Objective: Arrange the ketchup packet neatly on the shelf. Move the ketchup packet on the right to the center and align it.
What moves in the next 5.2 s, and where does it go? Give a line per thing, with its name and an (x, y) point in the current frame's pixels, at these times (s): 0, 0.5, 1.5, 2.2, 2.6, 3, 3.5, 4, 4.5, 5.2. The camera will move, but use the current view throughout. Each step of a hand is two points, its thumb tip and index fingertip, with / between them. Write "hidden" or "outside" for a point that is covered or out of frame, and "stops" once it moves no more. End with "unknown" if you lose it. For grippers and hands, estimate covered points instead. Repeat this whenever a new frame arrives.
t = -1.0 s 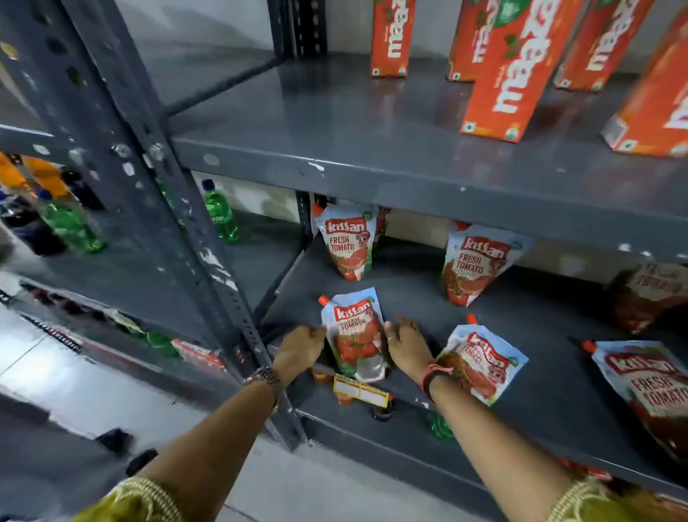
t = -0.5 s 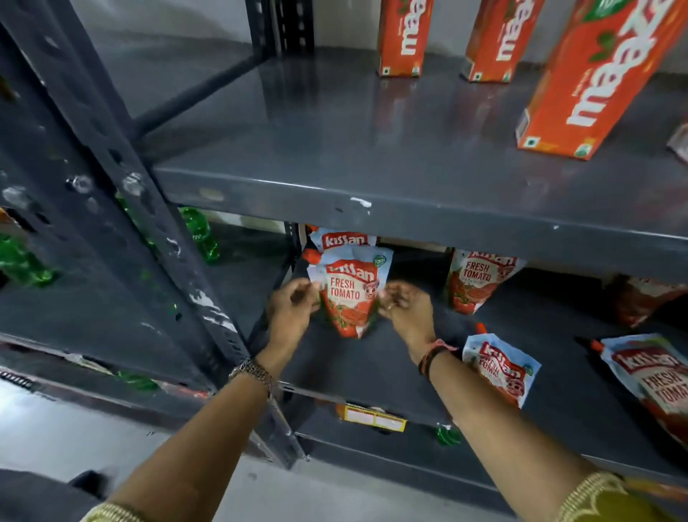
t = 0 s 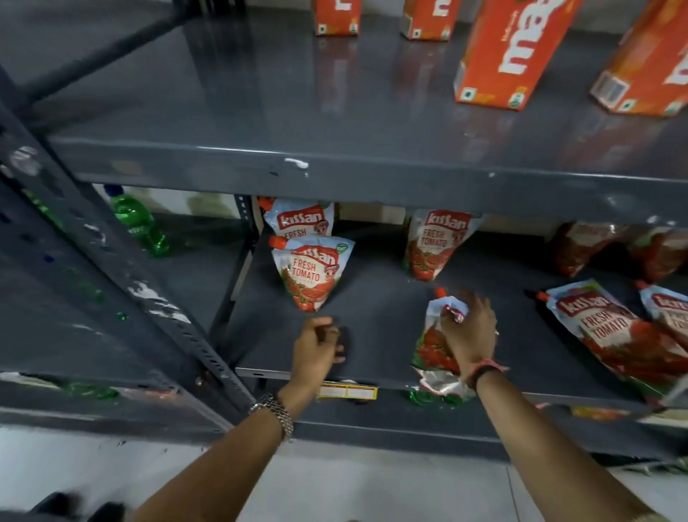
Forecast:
small Kissan ketchup pouch: (441, 344) (444, 325) (436, 295) stops
large Kissan ketchup pouch: (609, 334) (609, 334) (617, 335) (671, 293) (648, 285) (636, 282) stops
large Kissan ketchup pouch: (669, 312) (669, 312) (669, 312) (669, 312) (669, 312) outside outside outside outside outside
left hand: (331, 331)/(330, 323) (418, 325)/(417, 329) (551, 344)/(550, 339) (615, 290)/(618, 286) (607, 287)/(582, 281) outside/(666, 339) outside outside/(673, 291) outside outside
right hand: (444, 313)/(453, 293) (467, 331)/(466, 330) (627, 310)/(618, 308) (669, 270)/(662, 272) (675, 287)/(665, 276) outside outside outside outside outside

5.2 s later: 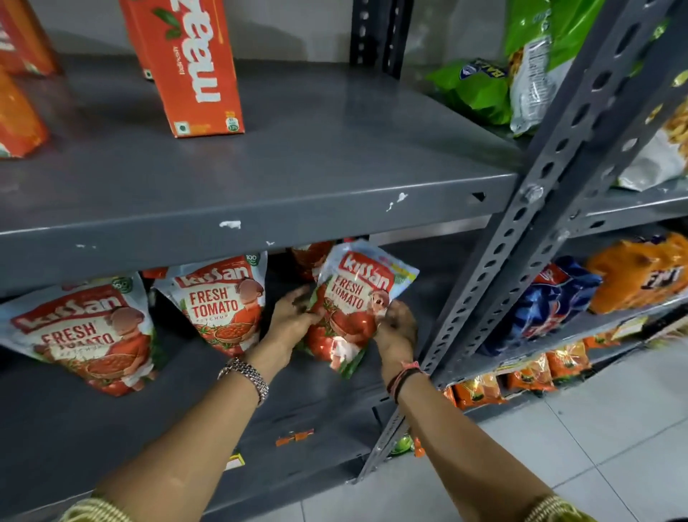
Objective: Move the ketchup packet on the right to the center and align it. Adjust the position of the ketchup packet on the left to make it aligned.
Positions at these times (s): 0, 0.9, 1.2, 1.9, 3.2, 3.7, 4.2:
large Kissan ketchup pouch: (91, 334) (91, 334) (91, 334) (91, 334) (101, 329) (113, 318) (113, 318)
large Kissan ketchup pouch: (219, 302) (219, 302) (219, 302) (223, 298) (234, 294) stops
large Kissan ketchup pouch: (354, 303) (333, 280) (335, 277) (342, 275) stops
left hand: (326, 315)/(313, 289) (323, 333)/(325, 301) (322, 331)/(318, 292) (208, 327)/(204, 314) (83, 378)/(86, 350) (78, 391)/(79, 363) outside
right hand: (379, 318)/(378, 310) (349, 320)/(340, 288) (349, 303)/(346, 285) (245, 349)/(248, 306) (113, 393)/(149, 328) (151, 381)/(170, 343) outside

